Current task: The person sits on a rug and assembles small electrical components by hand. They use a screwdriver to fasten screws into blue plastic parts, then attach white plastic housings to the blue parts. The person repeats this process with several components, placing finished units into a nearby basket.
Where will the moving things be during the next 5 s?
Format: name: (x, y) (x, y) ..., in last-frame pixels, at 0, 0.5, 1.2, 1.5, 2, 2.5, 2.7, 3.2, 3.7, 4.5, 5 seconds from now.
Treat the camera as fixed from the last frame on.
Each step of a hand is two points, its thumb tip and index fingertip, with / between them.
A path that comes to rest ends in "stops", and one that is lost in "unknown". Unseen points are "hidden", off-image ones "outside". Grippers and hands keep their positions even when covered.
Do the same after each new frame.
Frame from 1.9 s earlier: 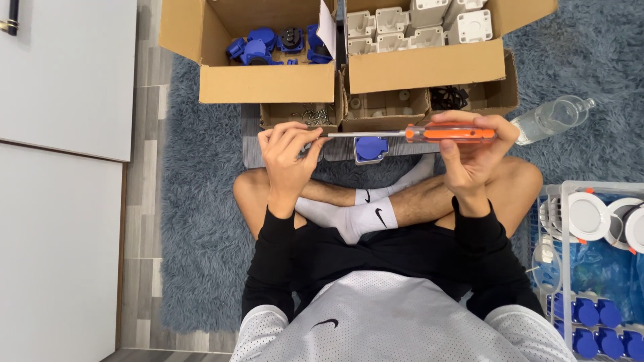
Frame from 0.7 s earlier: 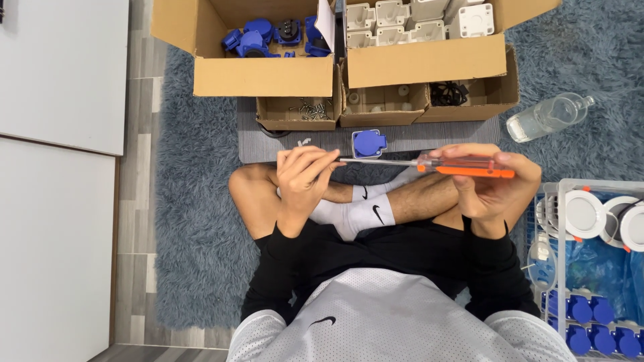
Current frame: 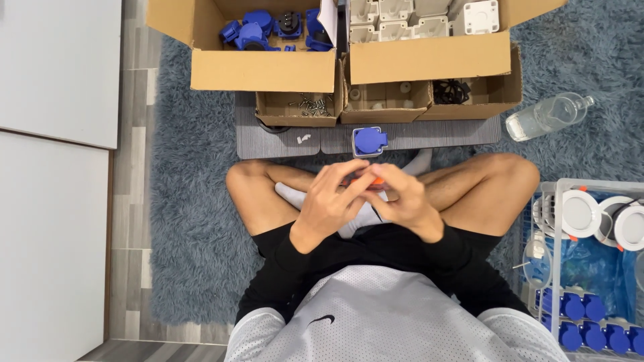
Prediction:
orange-handled screwdriver: (370, 181) (307, 158) (339, 136) (350, 139) (354, 134) (357, 133) (358, 132) (359, 131) (361, 129) (356, 129) (356, 124)
left hand: (374, 184)/(379, 169) (331, 162)/(289, 144) (362, 162)/(333, 126) (360, 147)/(367, 132) (359, 142)/(371, 116) (370, 145)/(373, 110) (360, 135)/(372, 108) (361, 135)/(375, 107) (367, 139)/(375, 105) (361, 138)/(371, 105) (368, 136)/(368, 99)
right hand: (358, 190)/(370, 163) (368, 160)/(381, 134) (363, 160)/(373, 136) stops

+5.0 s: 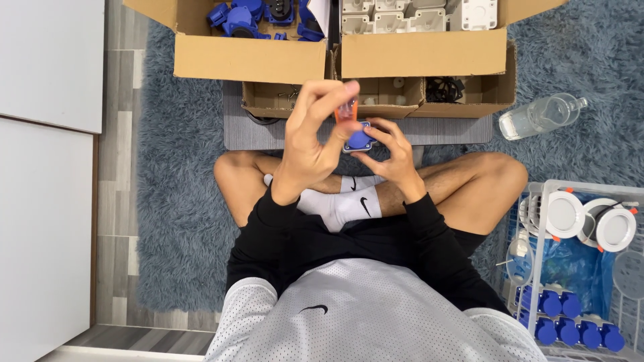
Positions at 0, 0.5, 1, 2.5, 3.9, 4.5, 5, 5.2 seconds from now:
orange-handled screwdriver: (346, 112) (347, 117) (349, 116) (349, 121) (350, 120) (349, 124) (218, 107) (235, 100)
left hand: (358, 124)/(359, 85) (347, 122)/(361, 86) (355, 122)/(364, 91) (357, 128)/(360, 94) (356, 131)/(359, 93) (364, 138)/(357, 94) (246, 102)/(173, 107) (254, 97)/(209, 99)

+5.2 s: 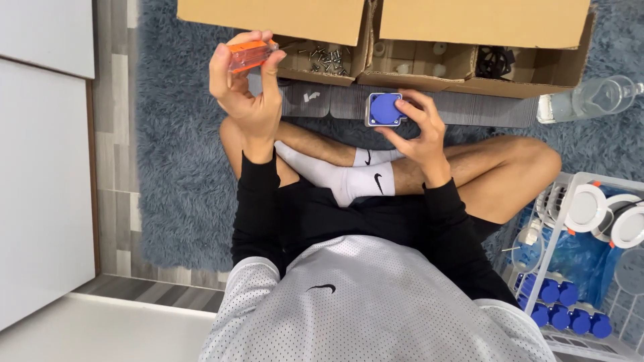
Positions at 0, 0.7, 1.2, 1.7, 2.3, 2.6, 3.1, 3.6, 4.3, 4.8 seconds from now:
orange-handled screwdriver: (257, 54) (255, 80) (278, 168) (305, 167) (310, 157) (306, 156) (290, 150) (262, 123) (298, 89) (310, 74)
small metal screw: hidden hidden (383, 143) (379, 166) (392, 165) (391, 163) (379, 161) (358, 119) (371, 109) (371, 107)
left hand: (277, 52)/(227, 50) (274, 81)/(205, 92) (287, 179)/(197, 172) (308, 176)/(236, 151) (307, 162)/(240, 138) (302, 158)/(235, 138) (289, 153)/(216, 135) (273, 129)/(179, 118) (317, 97)/(238, 54) (336, 87)/(270, 46)
right hand: (377, 128)/(397, 102) (384, 128)/(401, 104) (393, 152)/(403, 132) (384, 168)/(385, 163) (399, 167)/(403, 160) (396, 167)/(401, 160) (381, 168)/(387, 156) (368, 128)/(371, 120) (372, 124)/(378, 129) (373, 127)/(384, 139)

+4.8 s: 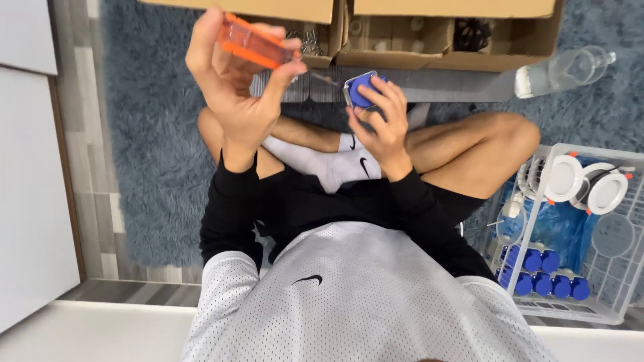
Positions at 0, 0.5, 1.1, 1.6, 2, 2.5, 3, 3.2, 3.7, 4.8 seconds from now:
orange-handled screwdriver: (272, 52) (305, 42) (354, 30) (354, 31) (351, 29) (358, 27) (360, 27) (365, 39) (368, 34) (370, 34)
left hand: (304, 66)/(221, 21) (335, 69)/(277, 3) (361, 36)/outside (377, 44)/outside (381, 47)/outside (383, 44)/outside (376, 39)/outside (366, 41)/outside (375, 46)/outside (391, 50)/outside

